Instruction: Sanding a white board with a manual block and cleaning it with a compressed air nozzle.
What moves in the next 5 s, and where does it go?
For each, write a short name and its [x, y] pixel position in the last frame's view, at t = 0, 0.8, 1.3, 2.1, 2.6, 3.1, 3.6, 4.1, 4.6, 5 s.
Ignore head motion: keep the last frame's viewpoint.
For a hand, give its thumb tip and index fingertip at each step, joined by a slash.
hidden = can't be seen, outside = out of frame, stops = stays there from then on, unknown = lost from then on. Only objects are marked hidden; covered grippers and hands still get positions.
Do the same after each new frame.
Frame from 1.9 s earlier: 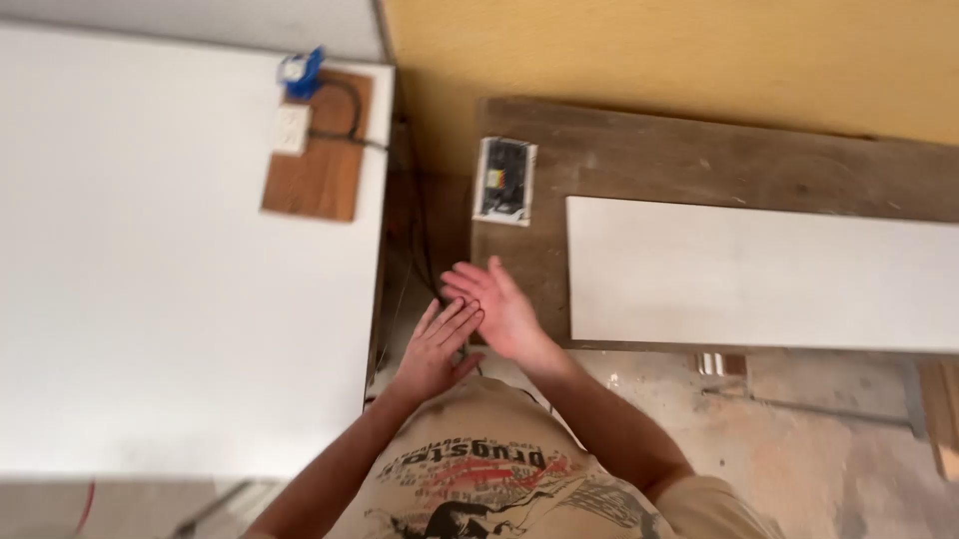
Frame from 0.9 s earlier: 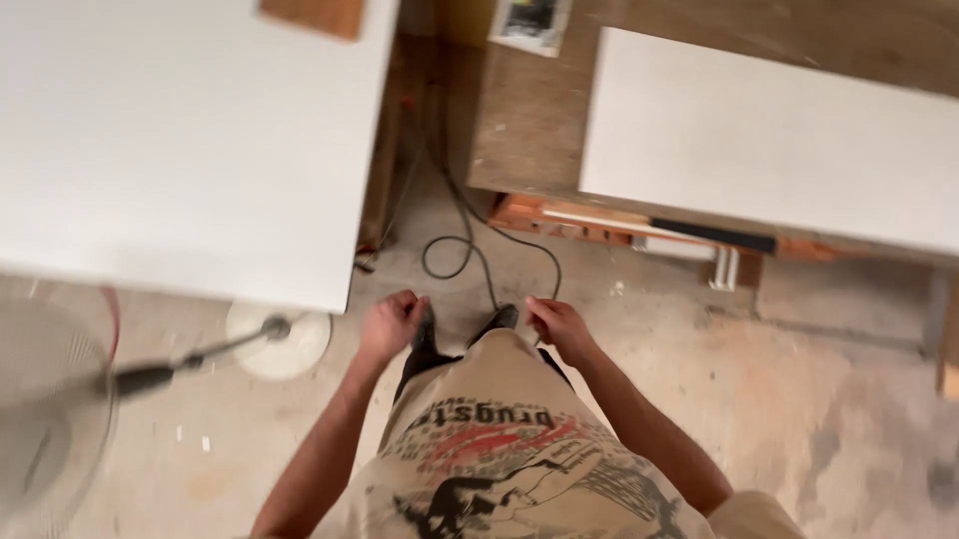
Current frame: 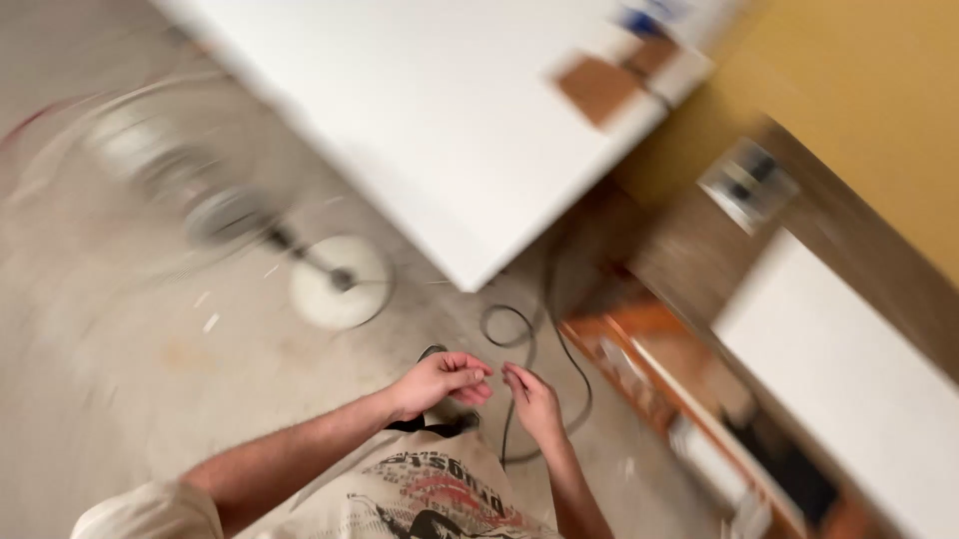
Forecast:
left hand: [481, 375]/[491, 373] outside outside outside outside outside outside outside outside outside
right hand: [509, 374]/[504, 363] outside outside outside outside outside outside outside outside outside

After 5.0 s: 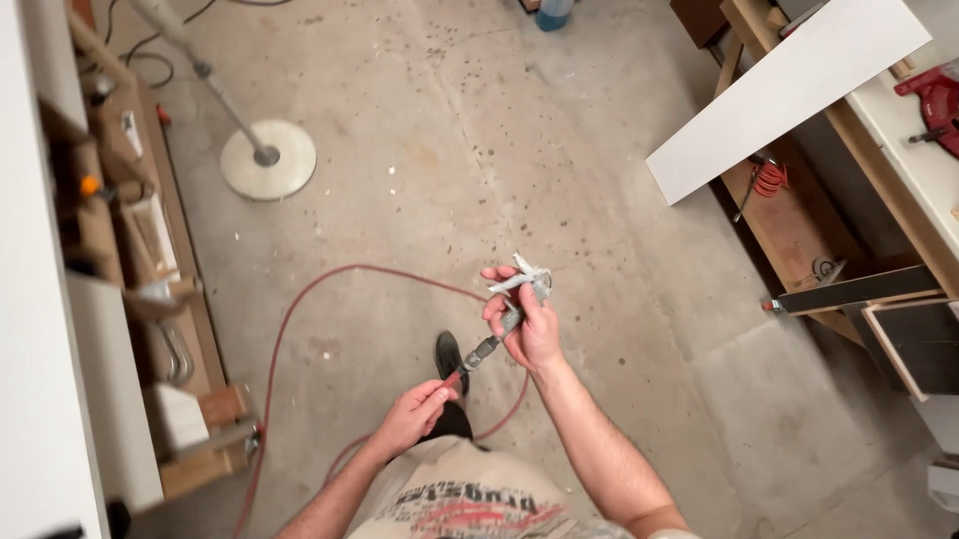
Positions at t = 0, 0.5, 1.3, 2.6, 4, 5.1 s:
metal air blow gun with red hose: [515, 304] outside outside [285, 186] outside outside
left hand: [444, 390]/[455, 401] [377, 237]/[380, 244] [316, 66]/[322, 88] [573, 211]/[576, 212] outside outside
right hand: [526, 284]/[500, 271] outside outside [301, 153]/[293, 170] outside outside

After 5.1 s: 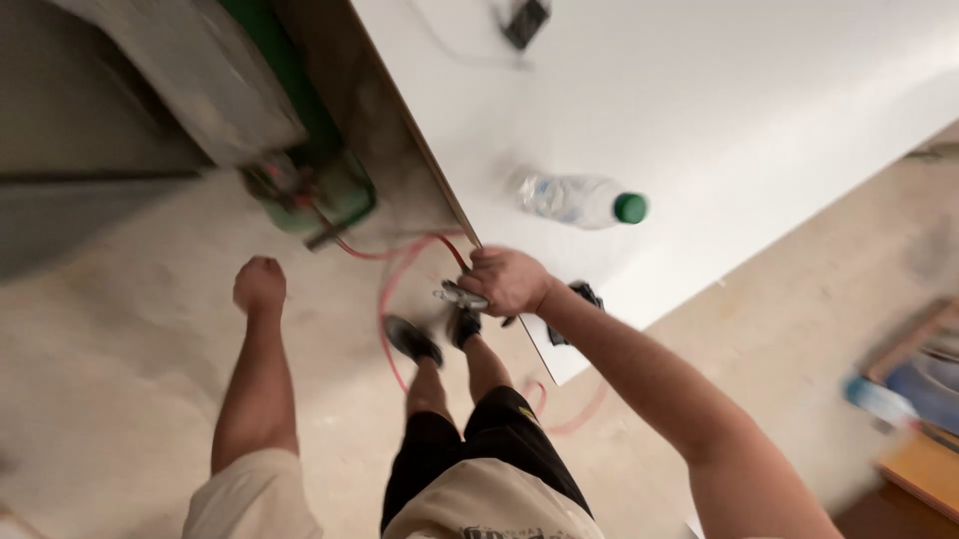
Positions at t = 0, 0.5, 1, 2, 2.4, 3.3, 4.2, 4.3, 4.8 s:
metal air blow gun with red hose: [462, 295] [445, 301] [465, 362] outside outside outside outside outside outside
right hand: [464, 302]/[461, 285] [448, 312]/[461, 296] [452, 382]/[476, 368] outside outside outside outside outside outside

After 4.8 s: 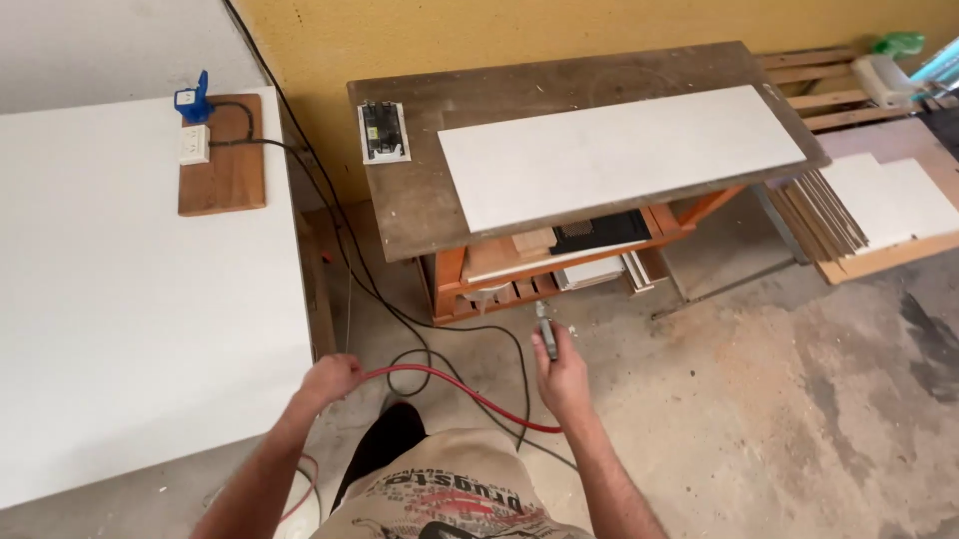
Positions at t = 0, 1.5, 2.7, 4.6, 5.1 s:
black hand sanding block: [384, 130] [336, 160] [400, 152] hidden hidden
metal air blow gun with red hose: [547, 331] [544, 168] [560, 218] [658, 163] [735, 168]
left hand: [364, 368]/[361, 369] [323, 155]/[310, 137] [395, 160]/[386, 136] unknown
right hand: [533, 342]/[544, 328] [531, 167]/[537, 181] [553, 216]/[558, 223] [657, 152]/[653, 172] [728, 162]/[729, 177]

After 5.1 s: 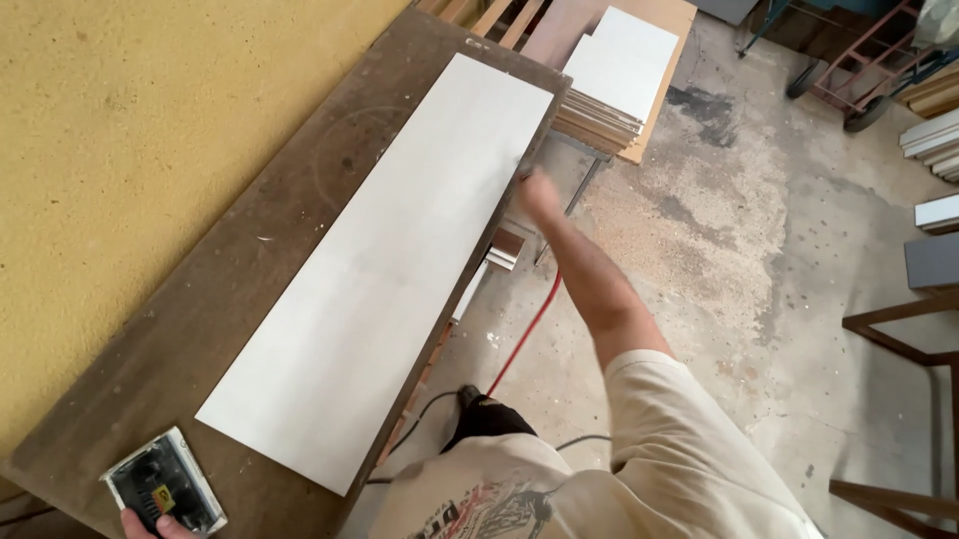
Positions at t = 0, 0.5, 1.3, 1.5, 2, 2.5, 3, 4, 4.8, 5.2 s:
black hand sanding block: hidden [203, 396] [376, 226] [373, 236] [362, 264] [337, 310] [295, 397] [318, 381] [429, 359] [485, 353]
metal air blow gun with red hose: [524, 175] [476, 134] [465, 70] [446, 117] [533, 128] [432, 222] [379, 310] [116, 504] [143, 468] [143, 468]
right hand: [515, 177]/[525, 184] [470, 134]/[479, 145] [463, 66]/[468, 73] [442, 124]/[455, 129] [527, 129]/[536, 142] [436, 235]/[438, 233] [372, 323]/[385, 301] [307, 400]/[334, 364] [431, 359]/[440, 336] [487, 353]/[500, 331]

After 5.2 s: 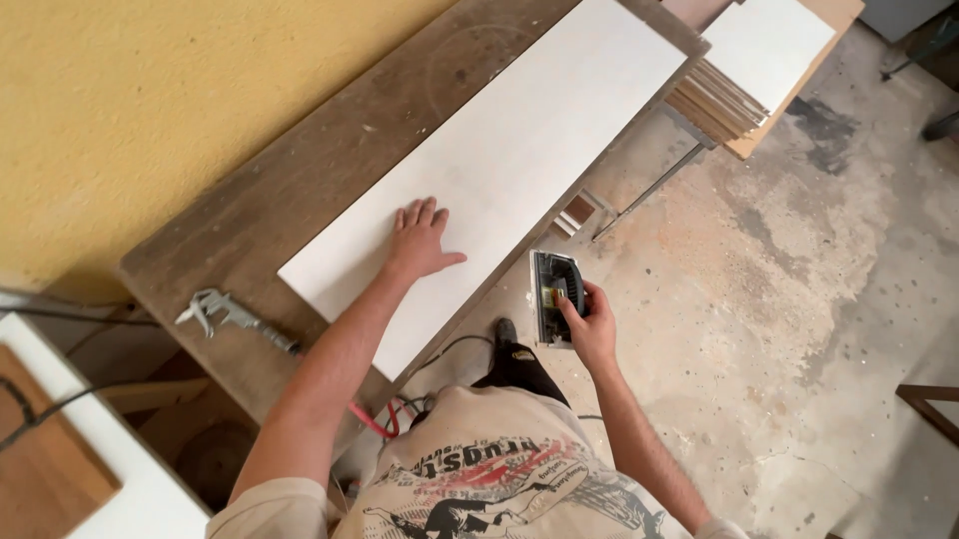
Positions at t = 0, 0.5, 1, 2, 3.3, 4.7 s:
black hand sanding block: [557, 298] [641, 209] [712, 159] [723, 143] [243, 248] [234, 264]
metal air blow gun with red hose: [228, 313] [228, 313] [228, 313] [228, 313] [228, 313] [406, 286]
left hand: [465, 259]/[445, 213] [528, 135]/[502, 103] [605, 37]/[589, 12] [590, 176]/[595, 144] [328, 369]/[332, 342] [396, 361]/[386, 371]
right hand: [561, 299]/[578, 282] [633, 226]/[647, 214] [698, 186]/[703, 186] [705, 172]/[717, 169] [244, 249]/[246, 223] [376, 304]/[378, 293]

